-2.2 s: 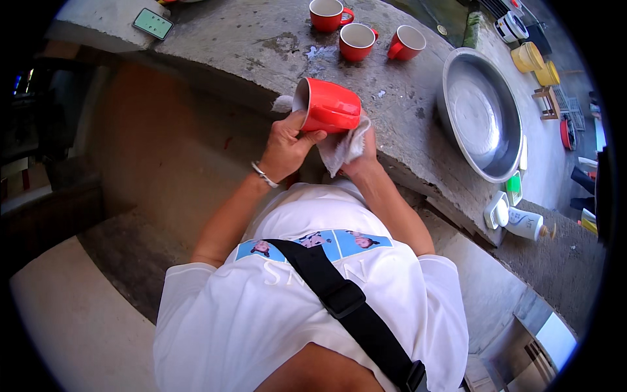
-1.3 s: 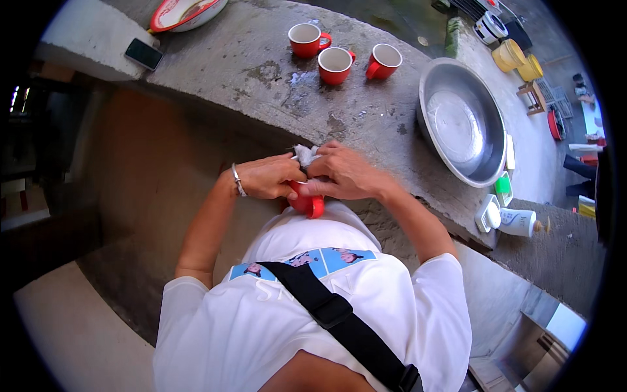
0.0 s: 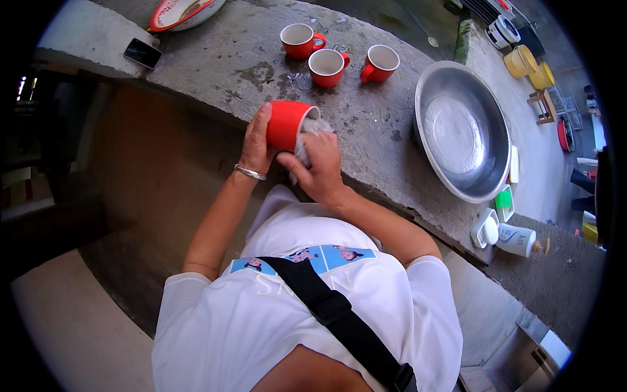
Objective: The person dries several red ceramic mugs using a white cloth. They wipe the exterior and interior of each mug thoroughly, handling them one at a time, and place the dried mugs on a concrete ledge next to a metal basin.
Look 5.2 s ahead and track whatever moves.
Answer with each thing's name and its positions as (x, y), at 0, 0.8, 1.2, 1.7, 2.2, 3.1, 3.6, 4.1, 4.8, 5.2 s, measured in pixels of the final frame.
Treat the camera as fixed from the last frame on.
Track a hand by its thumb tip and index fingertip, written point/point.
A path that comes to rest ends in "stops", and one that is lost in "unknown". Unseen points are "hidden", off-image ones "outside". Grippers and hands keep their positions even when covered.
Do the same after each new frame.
red ceramic mug: (291, 125) (347, 93) (346, 87) stops
red ceramic mug: (298, 41) (301, 41) (291, 38) (274, 45) (323, 92) (313, 87) (305, 89) (310, 86) (311, 75) (315, 91)
white cloth: (312, 135) (369, 98) (355, 92) (358, 98) (351, 103) (291, 137) (306, 140) (302, 142) (304, 131) (312, 128)
left hand: (265, 106)/(283, 101) (306, 62)/(283, 34) (305, 54)/(286, 32) (265, 35)/(289, 45) (328, 97)/(338, 65) (307, 68)/(332, 63) (299, 89)/(328, 67) (276, 55)/(331, 60) (297, 77)/(328, 49) (305, 65)/(330, 68)
right hand: (290, 152)/(295, 143) (350, 116)/(348, 111) (342, 108)/(343, 100) (390, 90)/(382, 83) (320, 112)/(328, 95) (294, 111)/(310, 92) (320, 104)/(322, 94) (299, 120)/(318, 93) (318, 91)/(323, 83) (289, 119)/(305, 99)

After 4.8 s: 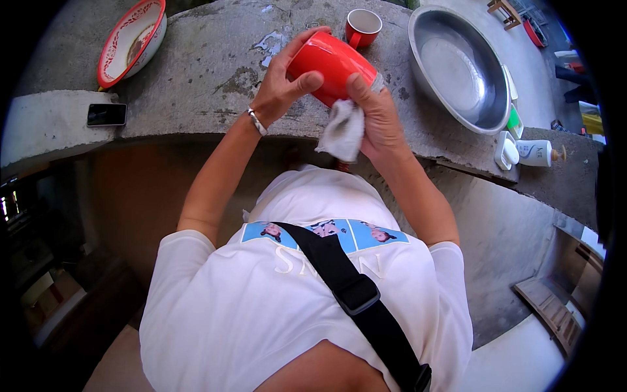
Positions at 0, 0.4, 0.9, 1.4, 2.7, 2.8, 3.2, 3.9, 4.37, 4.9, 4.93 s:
red ceramic mug: (331, 69) (335, 83) (326, 87) (321, 90) (318, 65) (308, 55) (333, 68) (345, 81) (341, 73) (343, 85) (343, 88)
white cloth: (343, 129) (340, 121) (336, 125) (329, 121) (345, 88) (326, 94) (359, 94) (364, 109) (358, 94) (361, 114) (360, 119)
left hand: (320, 75)/(327, 33) (317, 58)/(330, 52) (297, 47)/(327, 53) (309, 58)/(325, 62) (330, 70)/(298, 39) (324, 64)/(292, 37) (327, 88)/(312, 41) (349, 105)/(338, 50) (343, 80)/(330, 51) (355, 99)/(336, 61) (357, 104)/(337, 61)
right hand: (348, 84)/(338, 71) (313, 119)/(321, 92) (311, 126)/(315, 102) (317, 131)/(309, 105) (359, 51)/(350, 42) (347, 68)/(344, 57) (366, 55)/(345, 58) (377, 64)/(357, 68) (371, 72)/(354, 79) (377, 90)/(359, 90) (381, 85)/(359, 86)

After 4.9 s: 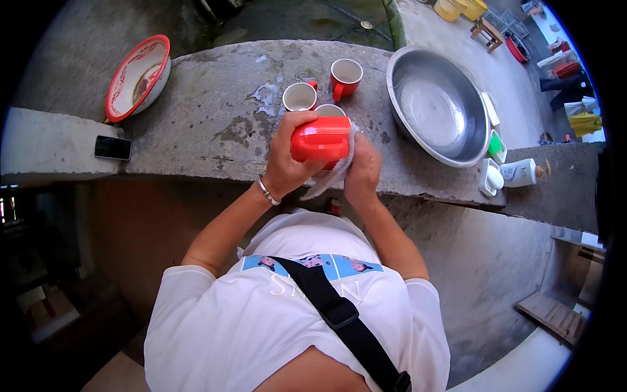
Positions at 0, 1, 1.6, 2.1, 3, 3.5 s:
red ceramic mug: (321, 142) (313, 135) (317, 149) (319, 160) (322, 178) (333, 170)
white cloth: (338, 169) (351, 135) (332, 118) (338, 141) (334, 144) (346, 168)
left hand: (334, 156)/(316, 119) (292, 126)/(323, 120) (337, 164)/(316, 118) (316, 157)/(319, 126) (333, 182)/(337, 169) (332, 187)/(334, 177)
right hand: (355, 137)/(336, 139) (348, 163)/(336, 132) (340, 128)/(343, 110) (325, 161)/(322, 140) (340, 159)/(343, 137) (345, 148)/(343, 141)

